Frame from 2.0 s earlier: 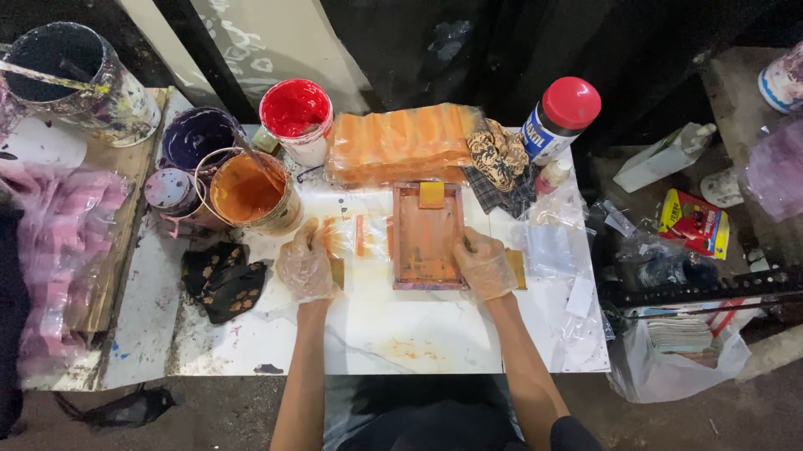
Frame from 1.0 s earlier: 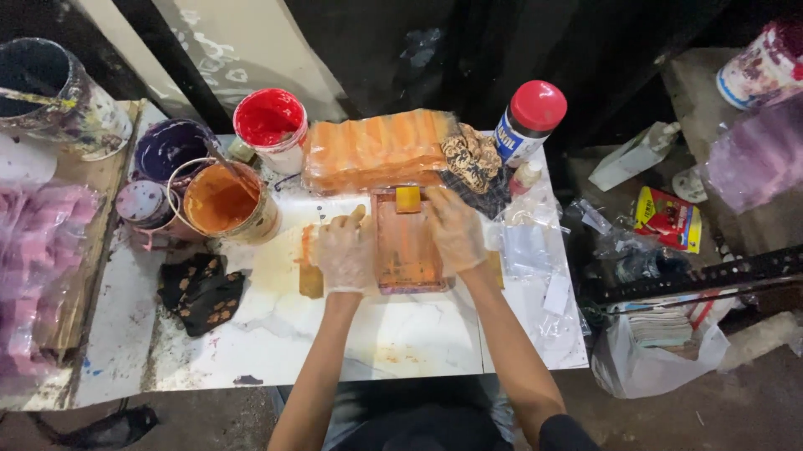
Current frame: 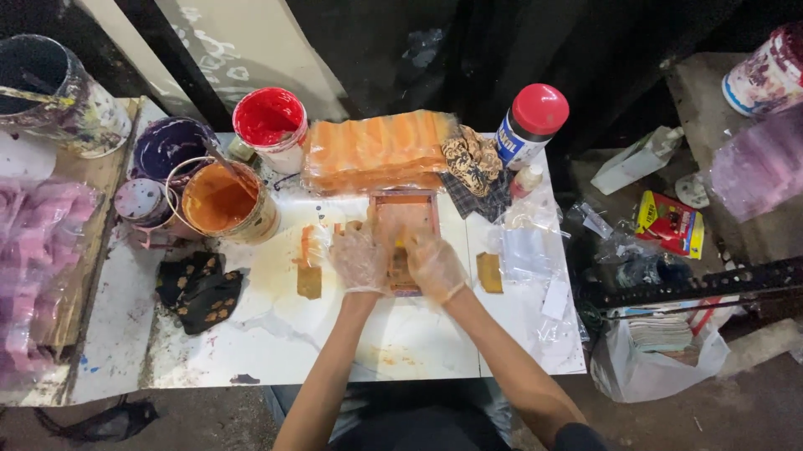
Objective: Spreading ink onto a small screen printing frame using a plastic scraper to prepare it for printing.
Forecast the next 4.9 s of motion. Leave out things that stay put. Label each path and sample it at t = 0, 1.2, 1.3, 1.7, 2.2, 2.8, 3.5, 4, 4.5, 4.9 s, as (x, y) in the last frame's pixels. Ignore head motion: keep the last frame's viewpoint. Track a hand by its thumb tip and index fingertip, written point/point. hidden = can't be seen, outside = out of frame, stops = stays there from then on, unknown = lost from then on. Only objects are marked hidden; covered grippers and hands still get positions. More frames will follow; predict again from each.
small yellow plastic scraper: (404, 243) (409, 260) (413, 266) (424, 224) (406, 230) (399, 241) (402, 244) (412, 272) (417, 211) (404, 259)
left hand: (377, 226)/(379, 207) (376, 224)/(374, 225) (371, 231)/(378, 215) (372, 234)/(377, 232) (378, 217)/(372, 222) (374, 222)/(379, 207) (384, 226)/(375, 204) (378, 235)/(382, 201) stops
right hand: (409, 252)/(406, 254) (416, 269)/(411, 270) (424, 274)/(418, 276) (424, 232)/(421, 233) (416, 244)/(410, 246) (414, 246)/(417, 256) (409, 250)/(403, 252) (421, 277)/(414, 282) (418, 217)/(415, 219) (413, 272)/(407, 269)

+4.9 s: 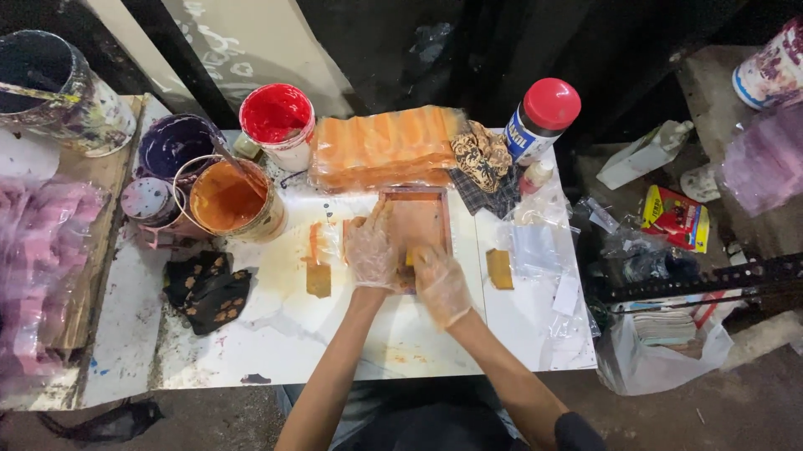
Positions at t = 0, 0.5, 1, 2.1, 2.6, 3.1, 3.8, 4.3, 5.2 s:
small yellow plastic scraper: (413, 257) (415, 235) (411, 250) (413, 253) (414, 236) (415, 249) (426, 212) (418, 269) (411, 245)
left hand: (392, 224)/(395, 200) (390, 224)/(389, 210) stops
right hand: (422, 269)/(416, 266) (411, 234)/(418, 232) (420, 250)/(415, 257) (421, 260)/(414, 262) (408, 247)/(423, 243) (426, 255)/(419, 259) (421, 212)/(428, 212) (426, 272)/(420, 275) (418, 244)/(414, 248)

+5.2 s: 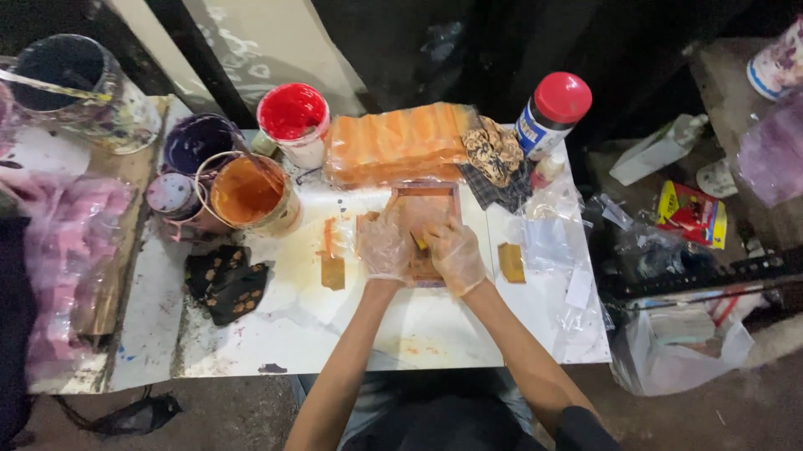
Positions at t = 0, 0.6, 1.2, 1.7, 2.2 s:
small yellow plastic scraper: (423, 239) (449, 250) (425, 237) (416, 204) (433, 207)
right hand: (430, 238)/(425, 241) (442, 255)/(444, 257) (429, 227)/(437, 226) (413, 206)/(420, 206) (440, 206)/(434, 209)

